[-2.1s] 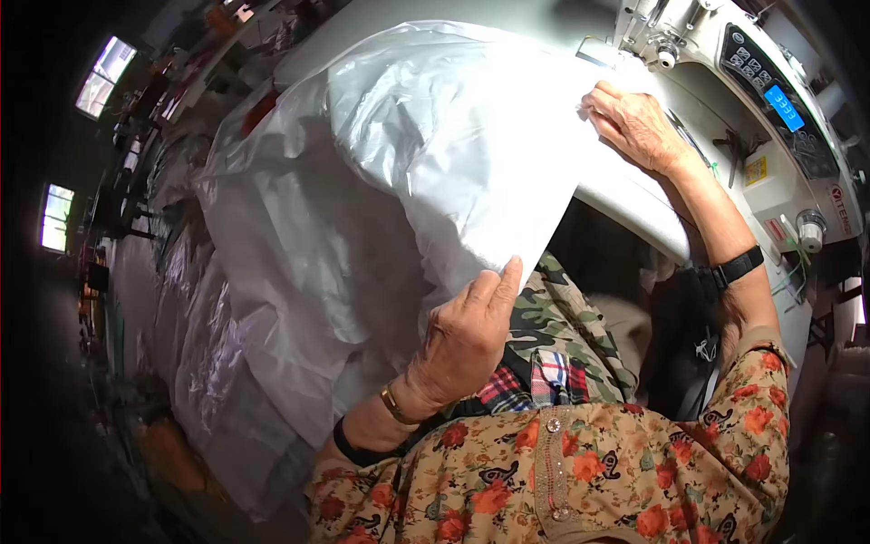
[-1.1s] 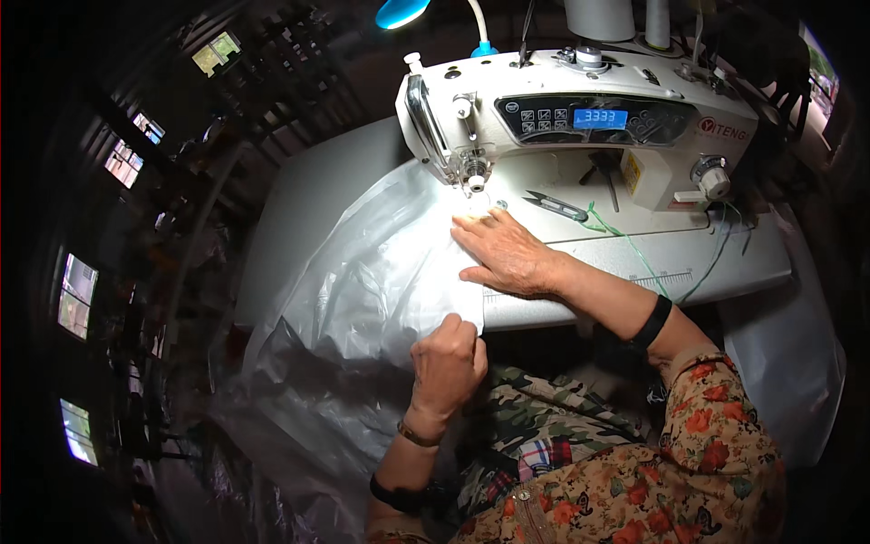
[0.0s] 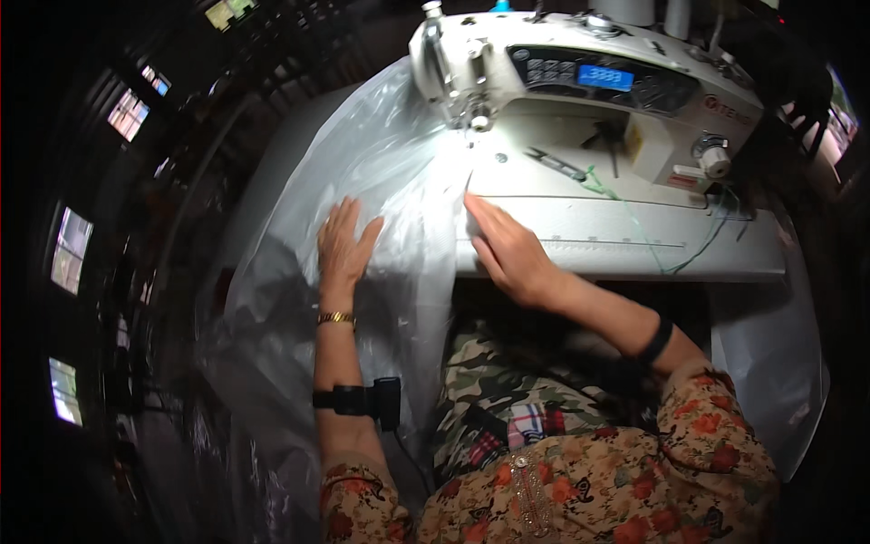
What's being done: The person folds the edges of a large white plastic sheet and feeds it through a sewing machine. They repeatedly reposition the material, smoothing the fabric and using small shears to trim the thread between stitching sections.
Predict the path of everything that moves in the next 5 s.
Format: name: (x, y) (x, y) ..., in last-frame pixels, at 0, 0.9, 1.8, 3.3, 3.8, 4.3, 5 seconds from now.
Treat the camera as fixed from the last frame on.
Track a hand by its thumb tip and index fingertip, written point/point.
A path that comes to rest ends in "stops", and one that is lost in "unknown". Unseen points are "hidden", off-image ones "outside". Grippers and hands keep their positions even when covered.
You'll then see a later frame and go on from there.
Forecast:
large translucent white plastic sheet: (367, 279) (323, 300) (360, 300) (361, 337) (359, 348) (350, 352) (337, 328)
left hand: (377, 225)/(353, 202) (385, 222)/(356, 198) (380, 222)/(352, 198) (480, 382)/(469, 373) (486, 391)/(488, 387) (455, 391)/(459, 398) (456, 403)/(454, 401)
right hand: (480, 237)/(471, 198) (436, 361)/(445, 360) (501, 432)/(496, 418) (521, 422)/(524, 404) (508, 438)/(507, 432) (483, 439)/(473, 430) (472, 390)/(470, 382)

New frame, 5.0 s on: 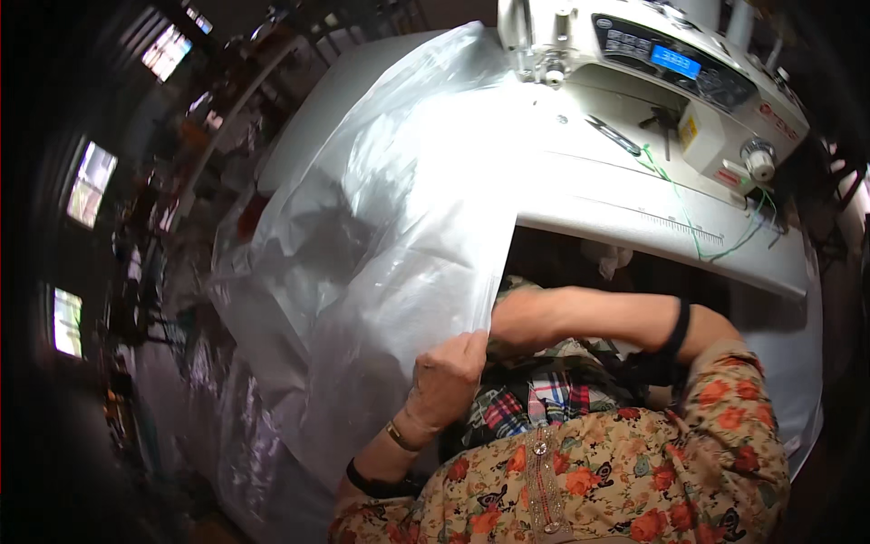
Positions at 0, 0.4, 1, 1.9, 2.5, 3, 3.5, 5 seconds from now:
large translucent white plastic sheet: (374, 252) (375, 262) (391, 199) (373, 199) (360, 219) (356, 226) (387, 233) (384, 220)
left hand: (481, 348)/(480, 345) (480, 349)/(482, 323) (489, 290)/(498, 284) (507, 169)/(508, 155) (431, 186)/(430, 168) (435, 195)/(428, 169) (498, 295)/(493, 289) (495, 319)/(494, 297)
right hand: (498, 340)/(496, 332) (517, 191)/(526, 162) (517, 187)/(521, 144) (539, 153)/(522, 125) (502, 271)/(498, 274) (482, 327)/(486, 347) (485, 345)/(481, 352) (518, 225)/(524, 223)

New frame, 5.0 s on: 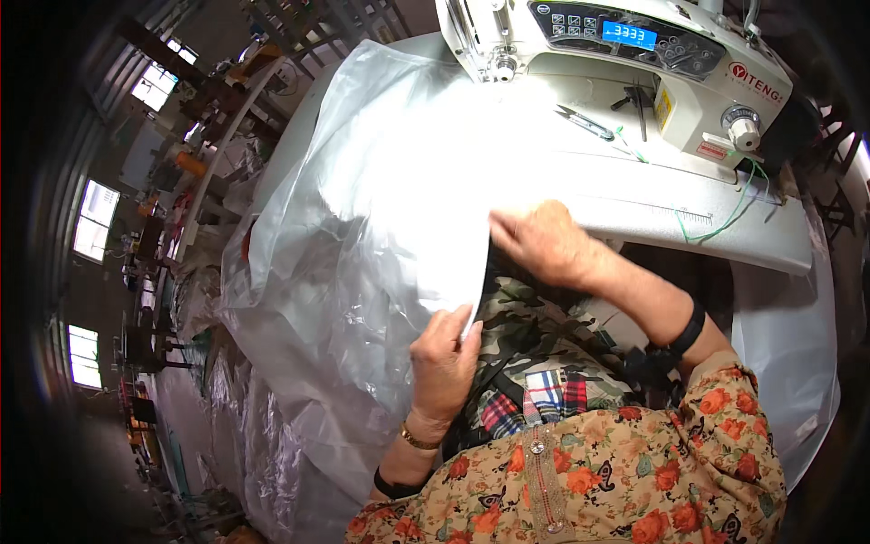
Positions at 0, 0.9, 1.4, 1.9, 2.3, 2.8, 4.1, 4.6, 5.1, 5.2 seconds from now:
large translucent white plastic sheet: (360, 238) (353, 206) (362, 217) (368, 265) (372, 257) (371, 218) (385, 246) (391, 253) (395, 242) (399, 237)
left hand: (476, 324)/(474, 302) (483, 214)/(484, 208) (500, 157)/(494, 152) (486, 376)/(494, 362) (523, 331)/(525, 313) (396, 315)/(397, 299) (503, 340)/(502, 325) (507, 333)/(510, 323) (493, 310)/(487, 309) (489, 301)/(485, 301)
right hand: (494, 228)/(502, 225) (504, 163)/(505, 140) (507, 157)/(500, 127) (518, 167)/(517, 141) (531, 257)/(518, 237) (499, 275)/(489, 284) (525, 276)/(524, 304) (525, 280)/(516, 309) (525, 279)/(532, 311) (525, 280)/(532, 311)

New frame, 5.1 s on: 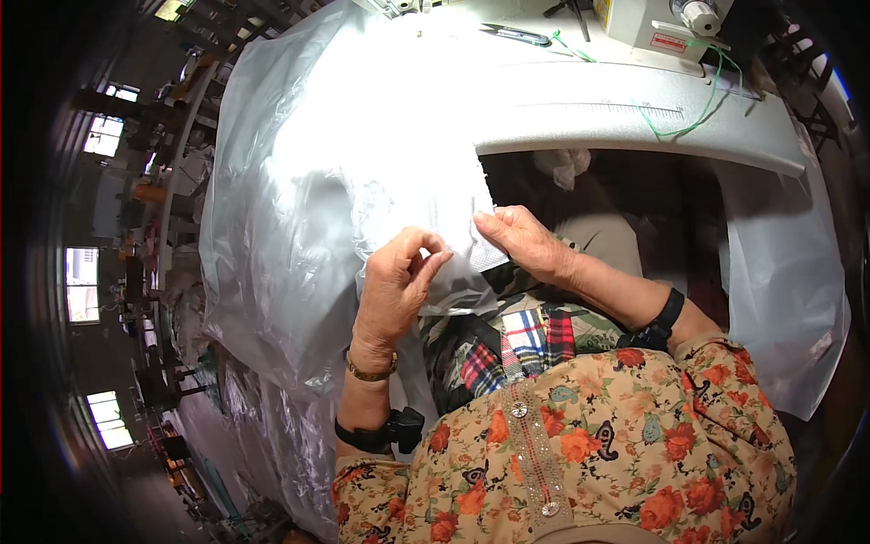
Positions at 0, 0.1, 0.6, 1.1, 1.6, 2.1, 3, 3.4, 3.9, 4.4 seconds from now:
large translucent white plastic sheet: (326, 211) (329, 205) (312, 199) (323, 209) (320, 217) (317, 215) (305, 215) (312, 212) (313, 206) (311, 214)
left hand: (445, 257)/(437, 257) (437, 248)/(434, 248) (427, 216)/(426, 205) (482, 274)/(487, 257) (487, 281)/(490, 270) (494, 283)/(483, 262) (495, 320)/(482, 299) (492, 276)/(485, 253) (485, 271)/(484, 262) (490, 269)/(477, 259)
right hand: (474, 217)/(491, 250) (474, 218)/(492, 250) (462, 234)/(467, 256) (484, 229)/(473, 244) (501, 219)/(495, 258) (490, 237)/(486, 262) (486, 237)/(480, 262) (489, 238)/(481, 267) (498, 227)/(474, 269) (502, 226)/(476, 267)

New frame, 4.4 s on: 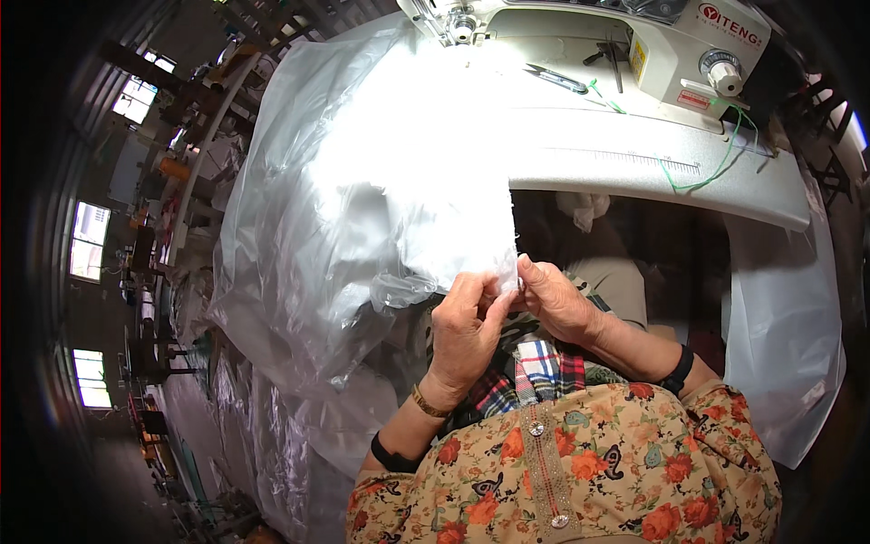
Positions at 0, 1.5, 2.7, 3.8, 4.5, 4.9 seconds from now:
large translucent white plastic sheet: (347, 218) (352, 225) (342, 220) (338, 237) (335, 230) (338, 214)
left hand: (508, 295)/(498, 284) (509, 292)/(523, 297) (495, 264)/(501, 269) (492, 271)/(498, 263) (519, 328)/(525, 299) (488, 300)/(496, 288)
right hand: (525, 255)/(495, 292) (519, 258)/(492, 304) (501, 278)/(502, 303) (518, 292)/(536, 296) (492, 259)/(493, 282) (488, 262)/(509, 278)

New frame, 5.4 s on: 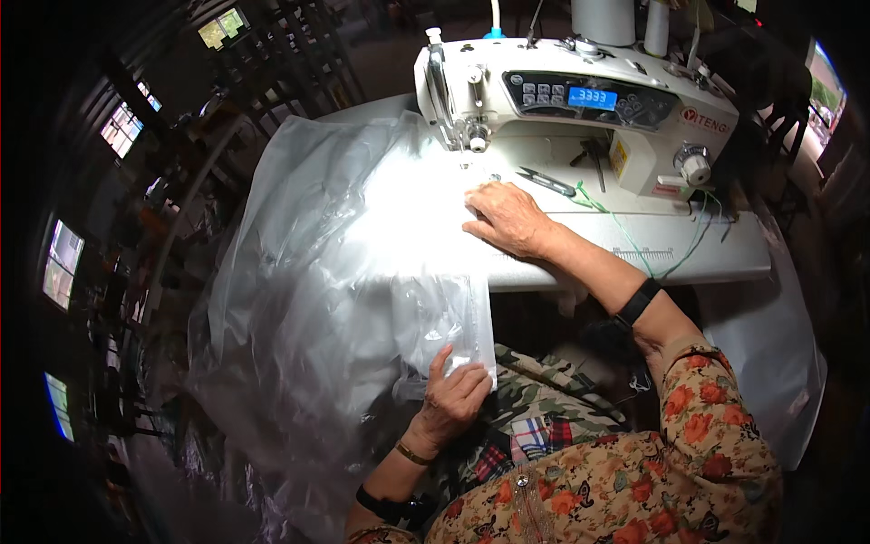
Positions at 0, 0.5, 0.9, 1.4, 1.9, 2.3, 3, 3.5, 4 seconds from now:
large translucent white plastic sheet: (333, 292) (332, 282) (320, 271) (326, 261) (331, 253) (328, 239) (330, 236) (329, 233) (334, 230)
left hand: (480, 382)/(487, 379) (460, 322)/(465, 326) (465, 249)/(463, 257) (469, 201)/(462, 205) (461, 207)/(459, 208) (462, 198)/(453, 199) (454, 194)/(450, 192) (452, 206)/(454, 201) (452, 196)/(455, 193)
right hand: (469, 226)/(478, 210) (467, 235)/(469, 199) (474, 230)/(468, 198) (477, 209)/(473, 198) (472, 203)/(479, 200) (474, 195)/(483, 193) (479, 196)/(478, 191) (485, 202)/(479, 198) (488, 196)/(482, 194)

